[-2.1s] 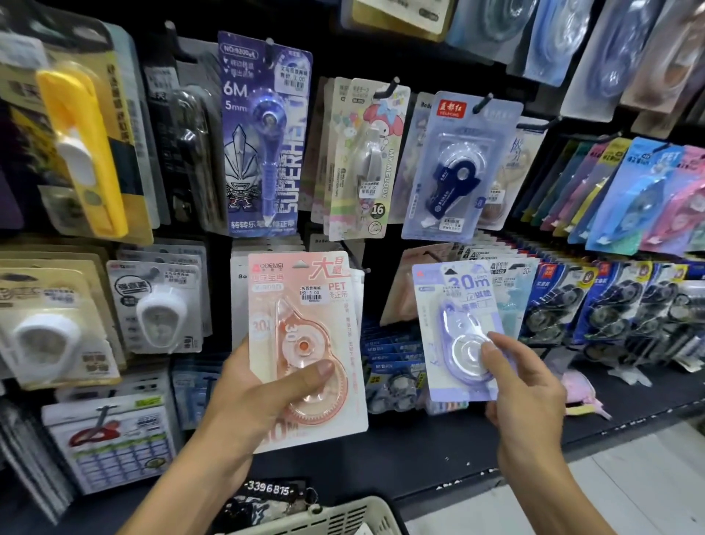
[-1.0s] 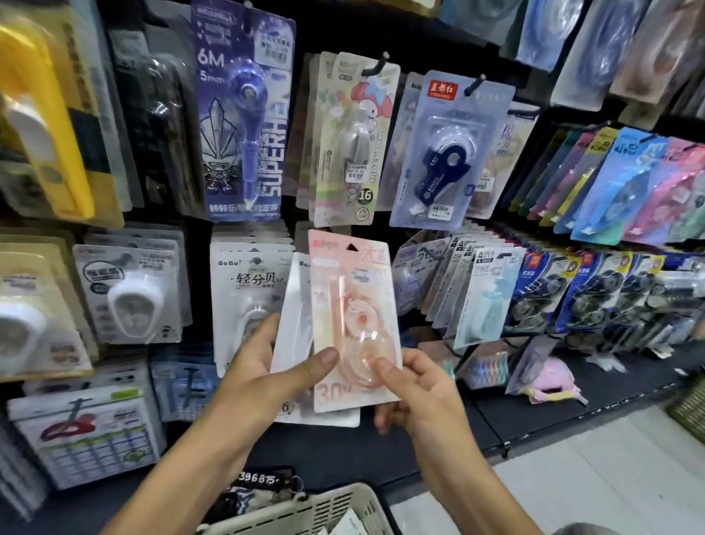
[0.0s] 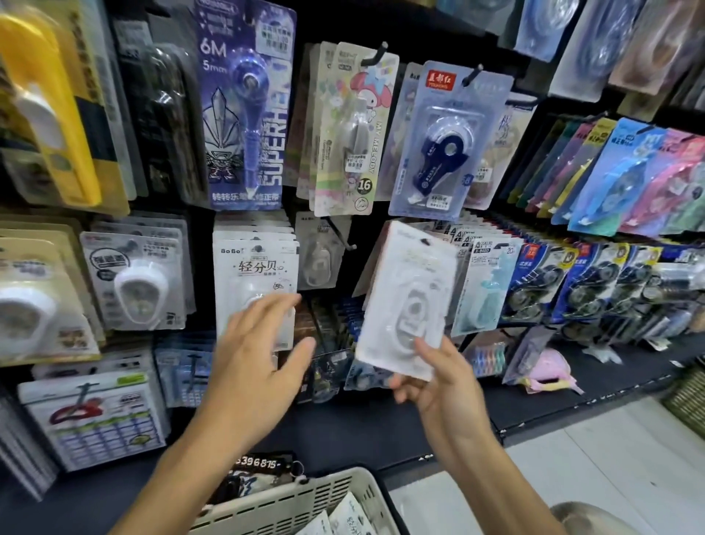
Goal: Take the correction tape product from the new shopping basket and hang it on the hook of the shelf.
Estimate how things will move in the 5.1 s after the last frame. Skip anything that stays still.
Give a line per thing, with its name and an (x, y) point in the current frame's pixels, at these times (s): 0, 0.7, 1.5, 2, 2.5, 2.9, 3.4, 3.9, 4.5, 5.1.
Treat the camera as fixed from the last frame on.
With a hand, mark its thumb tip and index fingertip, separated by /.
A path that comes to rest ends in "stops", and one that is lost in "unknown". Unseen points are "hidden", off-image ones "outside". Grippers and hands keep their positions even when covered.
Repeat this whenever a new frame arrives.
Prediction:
pink correction tape pack: (415, 285) (390, 277) hidden hidden hidden hidden hidden hidden hidden hidden
white correction tape pack: (407, 300) (440, 299) (399, 264) stops
light blue correction tape pack: hidden hidden hidden hidden hidden hidden outside outside (295, 499) (384, 355)
purple correction tape pack: hidden hidden hidden hidden hidden hidden hidden (179, 489) outside (280, 397)
light blue correction tape pack: hidden hidden hidden hidden hidden hidden hidden hidden outside (216, 514)
left hand: (299, 336)/(290, 293) (274, 359)/(261, 288) outside outside/(215, 514) outside/(198, 517) outside/(197, 507) outside/(208, 506) (186, 450)/(191, 477) (293, 488)/(292, 471) (260, 455)/(271, 357)
right hand: (410, 346)/(406, 334) (450, 327)/(449, 312) outside outside outside outside outside (211, 507)/(211, 499) (321, 437)/(303, 443) (408, 348)/(410, 339)

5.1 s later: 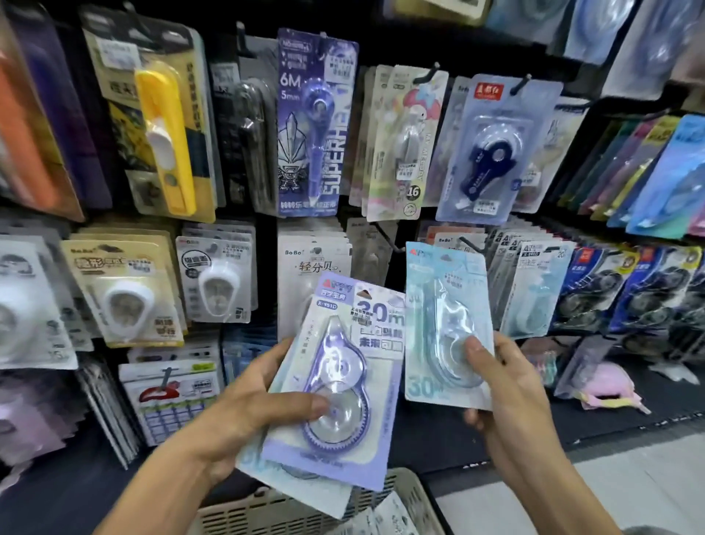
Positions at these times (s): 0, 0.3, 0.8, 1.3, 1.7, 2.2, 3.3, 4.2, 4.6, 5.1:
light blue correction tape pack: (448, 325) (483, 303) (465, 266) (465, 266) (465, 266) (465, 266) hidden hidden hidden hidden
purple correction tape pack: (339, 381) (316, 342) (360, 335) (408, 294) (478, 302) (498, 295) hidden hidden hidden hidden
light blue correction tape pack: (289, 474) (291, 439) (332, 434) (353, 348) (347, 327) (342, 323) (481, 302) (447, 287) (433, 281) (433, 281)
pink correction tape pack: hidden hidden hidden hidden (395, 251) (386, 244) (365, 290) (454, 298) (477, 294) (447, 305)
left hand: (326, 426)/(329, 346) (309, 399)/(310, 332) (356, 384)/(344, 320) (395, 378)/(369, 312) (373, 359)/(346, 300) (369, 349)/(341, 292) (371, 318)/(360, 288) (335, 320)/(329, 277) (339, 338)/(332, 284) (315, 429)/(323, 392)
right hand: (458, 342)/(458, 336) (495, 317)/(497, 314) (496, 319)/(510, 307) (419, 357)/(416, 351) (498, 330)/(493, 342) (521, 322)/(520, 344) (500, 320)/(495, 339) (465, 326)/(463, 322) (495, 323)/(501, 331) (376, 465)/(373, 462)

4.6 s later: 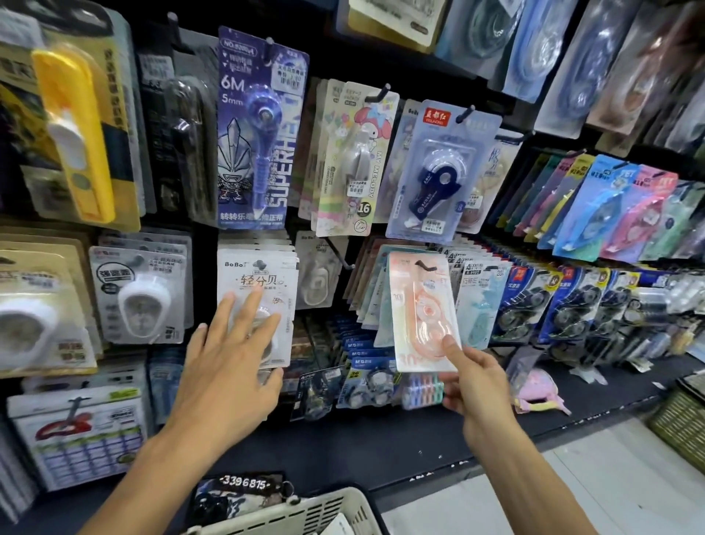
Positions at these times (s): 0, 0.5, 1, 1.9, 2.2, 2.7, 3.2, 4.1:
left hand: (283, 360)/(278, 301) (254, 461)/(266, 418) outside outside outside outside outside outside
right hand: (441, 340)/(446, 348) (321, 493)/(318, 490) outside outside/(242, 532) outside outside outside outside

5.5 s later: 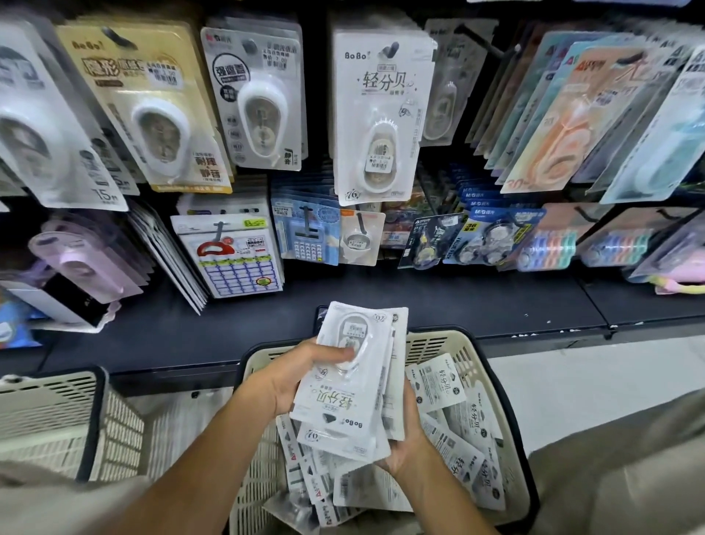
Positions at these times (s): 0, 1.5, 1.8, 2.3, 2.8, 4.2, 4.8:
white correction tape pack: (394, 370) outside outside outside stops
white correction tape pack: hidden (354, 173) (377, 165) (367, 163) (488, 137) hidden hidden
white correction tape pack: (343, 367) (290, 88) (308, 81) (293, 93) (370, 119) (540, 114) (538, 146)
white correction tape pack: (342, 441) (278, 264) (302, 262) (301, 263) (353, 249) (321, 190) (323, 176)
left hand: (354, 357)/(362, 357) (364, 155)/(356, 115) (383, 144)/(373, 105) (377, 135)/(354, 96) (398, 151)/(370, 83) (342, 128)/(328, 93) (326, 102)/(313, 72)
right hand: (375, 356)/(335, 361) (528, 131)/(528, 119) (533, 135)/(533, 127) (497, 148)/(527, 129) (509, 141)/(498, 137) (585, 158)/(578, 175) (596, 178)/(585, 203)

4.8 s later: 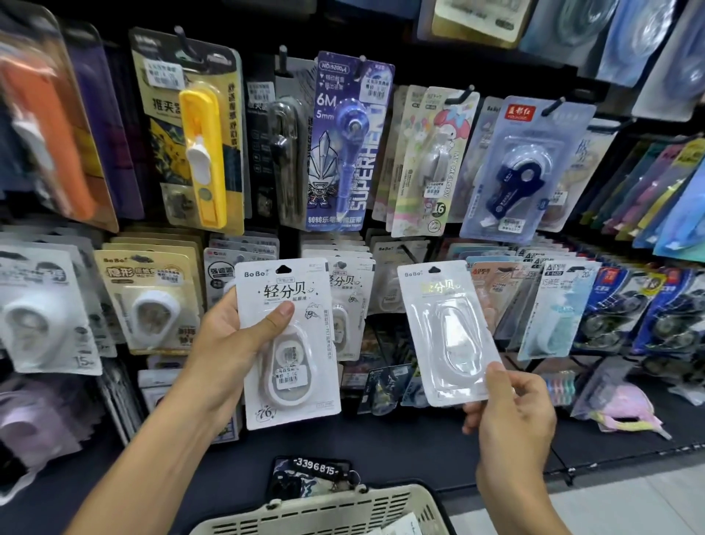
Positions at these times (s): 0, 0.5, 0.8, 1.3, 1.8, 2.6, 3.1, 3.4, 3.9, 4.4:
white correction tape pack: (449, 333) (452, 327) (446, 332) (413, 307) (413, 307) hidden hidden hidden hidden hidden
white correction tape pack: (287, 342) (289, 337) (295, 339) (293, 331) (345, 342) (426, 320) (387, 324) stops
left hand: (291, 313)/(284, 284) (295, 311)/(285, 282) (301, 312)/(291, 283) (295, 308)/(286, 282) (319, 312)/(329, 305) (346, 346)/(337, 283) outside outside outside outside
right hand: (493, 360)/(489, 379) (497, 360)/(498, 379) (491, 365)/(492, 385) (429, 363)/(449, 356) (371, 377)/(366, 372) (455, 342)/(458, 349) outside outside outside/(407, 516) outside

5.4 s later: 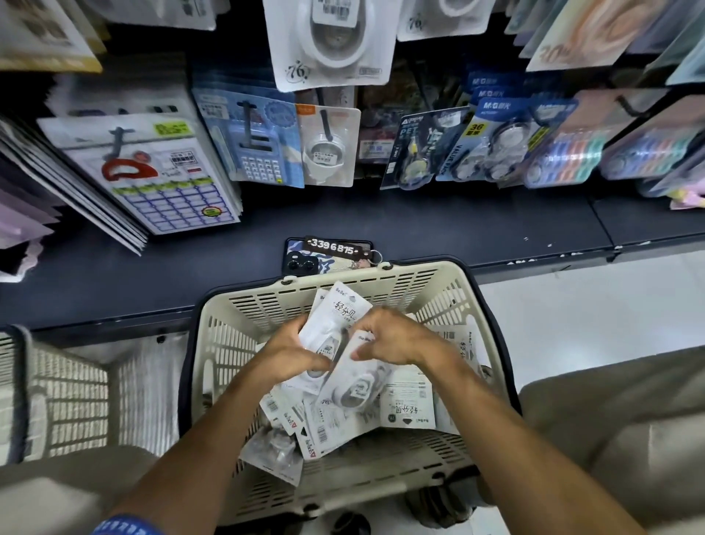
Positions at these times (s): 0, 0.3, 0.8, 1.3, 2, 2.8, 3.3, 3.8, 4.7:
stack of white correction tape packs: (328, 340) (331, 394) (317, 397) (320, 402) (324, 410) (309, 366) (314, 374) (356, 239) outside
white correction tape pack: hidden hidden (454, 351) (454, 351) (454, 351) (376, 355) (354, 329) (478, 119) outside
left hand: (332, 369)/(328, 337) (351, 353)/(356, 360) (342, 391)/(335, 363) (341, 391)/(340, 379) (353, 419)/(348, 383) (342, 366)/(325, 337) (352, 357)/(344, 341) (414, 213)/(382, 166) outside
right hand: (356, 358)/(349, 350) (342, 344)/(342, 340) (403, 350)/(400, 340) (353, 412)/(355, 391) (354, 387)/(352, 373) (385, 332)/(385, 330) (359, 337)/(364, 334) (526, 177)/(503, 171) outside

